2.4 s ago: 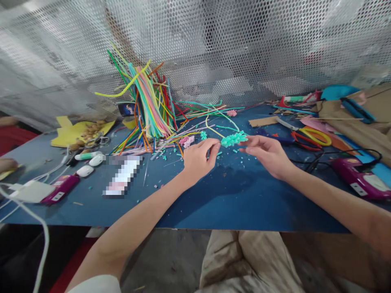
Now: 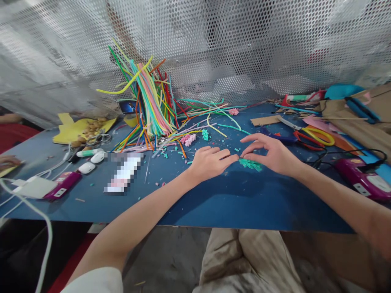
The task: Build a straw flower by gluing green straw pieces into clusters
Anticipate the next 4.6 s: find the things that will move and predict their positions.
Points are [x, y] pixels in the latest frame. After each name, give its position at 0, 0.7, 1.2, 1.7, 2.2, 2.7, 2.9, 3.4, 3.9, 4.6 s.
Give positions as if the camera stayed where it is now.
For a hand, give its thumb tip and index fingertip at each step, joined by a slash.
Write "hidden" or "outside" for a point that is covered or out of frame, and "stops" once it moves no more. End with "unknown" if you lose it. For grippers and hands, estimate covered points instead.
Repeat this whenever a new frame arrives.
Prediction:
green straw cluster on a wire stem: [250, 164] [252, 164] [246, 160] [247, 156] [240, 153] [239, 152] [237, 151] [237, 147] [236, 151] [239, 152]
left hand: [232, 159]/[235, 159] [233, 159]/[236, 159] [233, 159]/[235, 157] [231, 156]/[233, 154] [229, 156]/[231, 154] [230, 158]/[232, 156] [230, 159]/[233, 158] [222, 150]/[225, 150] [225, 150]/[225, 149] [229, 153]/[229, 151]
right hand: [245, 157]/[241, 144] [245, 154]/[246, 148] [251, 145]/[252, 139] [251, 147]/[251, 143] [243, 156]/[238, 146] [244, 159]/[235, 158] [244, 160]/[237, 161] [257, 146]/[255, 147] [255, 144]/[255, 142] [252, 148]/[250, 146]

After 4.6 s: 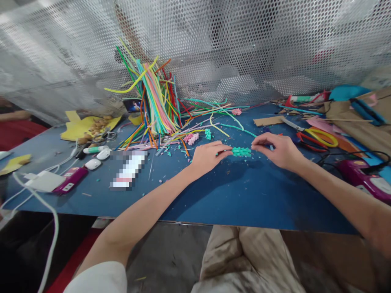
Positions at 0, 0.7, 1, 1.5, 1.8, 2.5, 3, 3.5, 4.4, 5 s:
green straw cluster on a wire stem: [242, 151] [242, 149] [241, 147] [241, 145] [241, 145] [241, 144] [235, 139] [242, 147] [240, 143] [235, 144]
left hand: [231, 152]/[232, 150] [230, 150]/[231, 147] [229, 150]/[230, 147] [228, 147]/[228, 146] [227, 147]/[227, 148] [227, 147]/[227, 146] [219, 143]/[220, 146] [227, 149]/[226, 149] [226, 147]/[226, 148] [222, 146]/[224, 148]
right hand: [255, 148]/[253, 146] [255, 147]/[253, 143] [255, 144]/[255, 136] [257, 142]/[255, 139] [256, 143]/[256, 139] [257, 145]/[257, 139] [267, 136]/[265, 127] [254, 157]/[250, 133] [257, 150]/[250, 135] [254, 148]/[249, 145]

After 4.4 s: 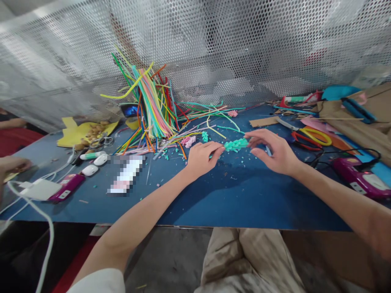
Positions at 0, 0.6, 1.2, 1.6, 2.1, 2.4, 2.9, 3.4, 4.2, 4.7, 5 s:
green straw cluster on a wire stem: [236, 145] [232, 146] [259, 128] [288, 122] [348, 71] [373, 71] [247, 131] [242, 132] [248, 119] [247, 125] [246, 128]
green straw cluster on a wire stem: [205, 136] [205, 136] [205, 136] [205, 136] [206, 138] [207, 132] [212, 115] [228, 127] [239, 123] [238, 127] [238, 129]
left hand: [223, 149]/[223, 150] [219, 148]/[221, 149] [242, 145]/[242, 145] [253, 131]/[253, 132] [211, 133]/[202, 130] [205, 133]/[203, 130] [212, 120]/[213, 114] [233, 133]/[235, 129] [238, 133]/[239, 118] [243, 138]/[242, 133] [244, 140]/[243, 135]
right hand: [252, 151]/[245, 137] [250, 149]/[245, 146] [248, 158]/[240, 152] [263, 129]/[262, 132] [318, 99]/[305, 103] [322, 103]/[308, 94] [268, 134]/[256, 121] [262, 136]/[252, 134] [266, 130]/[256, 131] [262, 134]/[255, 135] [260, 135]/[256, 140]

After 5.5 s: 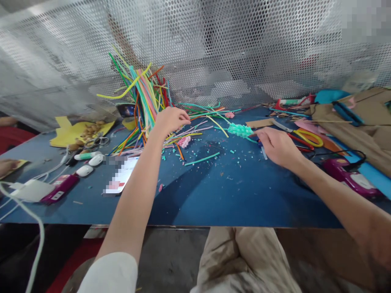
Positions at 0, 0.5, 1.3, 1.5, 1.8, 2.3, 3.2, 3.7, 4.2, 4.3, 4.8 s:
green straw cluster on a wire stem: [240, 130] [238, 130] [237, 130] [236, 131] [239, 126] [234, 133] [225, 144] [231, 137] [233, 121] stops
pink straw cluster on a wire stem: [185, 142] [185, 142] [187, 143] [194, 151] [194, 152] [204, 146] [229, 132] [229, 127] [241, 130] [243, 131] [245, 126]
left hand: [191, 123]/[190, 122] [189, 125]/[187, 122] [180, 114]/[179, 118] [188, 119]/[181, 124] [204, 152]/[192, 152] unknown
right hand: [260, 133]/[251, 137] [258, 136]/[250, 138] [257, 137]/[250, 137] [257, 137]/[250, 138] [260, 133]/[253, 137] [258, 134]/[252, 137] [254, 142]/[253, 121] [255, 137]/[253, 133] [262, 131]/[258, 130] [263, 130]/[260, 128] [260, 132]/[258, 133]

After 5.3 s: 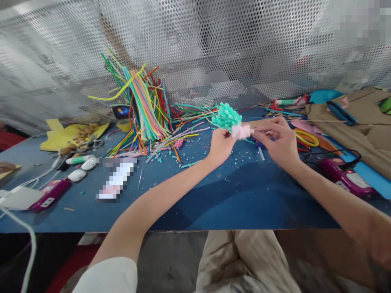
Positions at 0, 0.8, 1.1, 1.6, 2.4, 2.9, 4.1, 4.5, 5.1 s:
green straw cluster on a wire stem: [227, 116] [228, 116] [229, 116] [230, 118] [217, 106] [237, 87] [237, 153] [238, 151] [235, 150]
pink straw cluster on a wire stem: [241, 131] [228, 130] [229, 128] [226, 131] [224, 106] [251, 105] hidden hidden hidden
left hand: [247, 129]/[247, 131] [252, 129]/[250, 129] [253, 130]/[252, 130] [257, 134]/[258, 126] [243, 121]/[248, 123] [215, 105]/[219, 110] [221, 157]/[226, 150] [220, 155]/[224, 152] [218, 155]/[222, 150]
right hand: [256, 132]/[255, 131] [257, 138]/[256, 138] [256, 138]/[254, 138] [254, 139]/[253, 140] [256, 137]/[243, 126] [251, 139]/[249, 122] [237, 159]/[231, 148] [235, 164]/[237, 139] [230, 162]/[230, 137]

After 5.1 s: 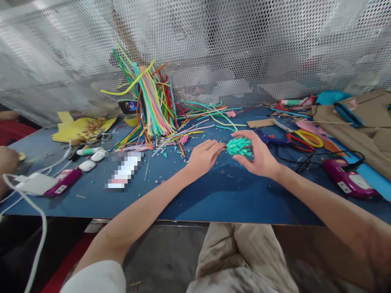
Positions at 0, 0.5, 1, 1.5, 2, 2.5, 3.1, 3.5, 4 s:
green straw cluster on a wire stem: [239, 146] [240, 147] [240, 144] [241, 138] [243, 132] [245, 125] [260, 112] [258, 114] [261, 115]
pink straw cluster on a wire stem: hidden hidden hidden hidden hidden hidden [269, 118] [267, 119] [260, 117]
left hand: [223, 151]/[226, 147] [223, 151]/[225, 148] [220, 149]/[224, 146] [226, 151]/[226, 151] [223, 152]/[226, 150] [211, 138]/[215, 140] [235, 149]/[231, 158] [236, 150]/[232, 160] [233, 150]/[235, 158]
right hand: [234, 158]/[235, 134] [238, 153]/[237, 140] [236, 151]/[237, 135] [236, 148]/[233, 147] [238, 147]/[237, 151] [240, 154]/[230, 149] [246, 137]/[242, 137] [245, 137]/[242, 138] [246, 136]/[239, 136]

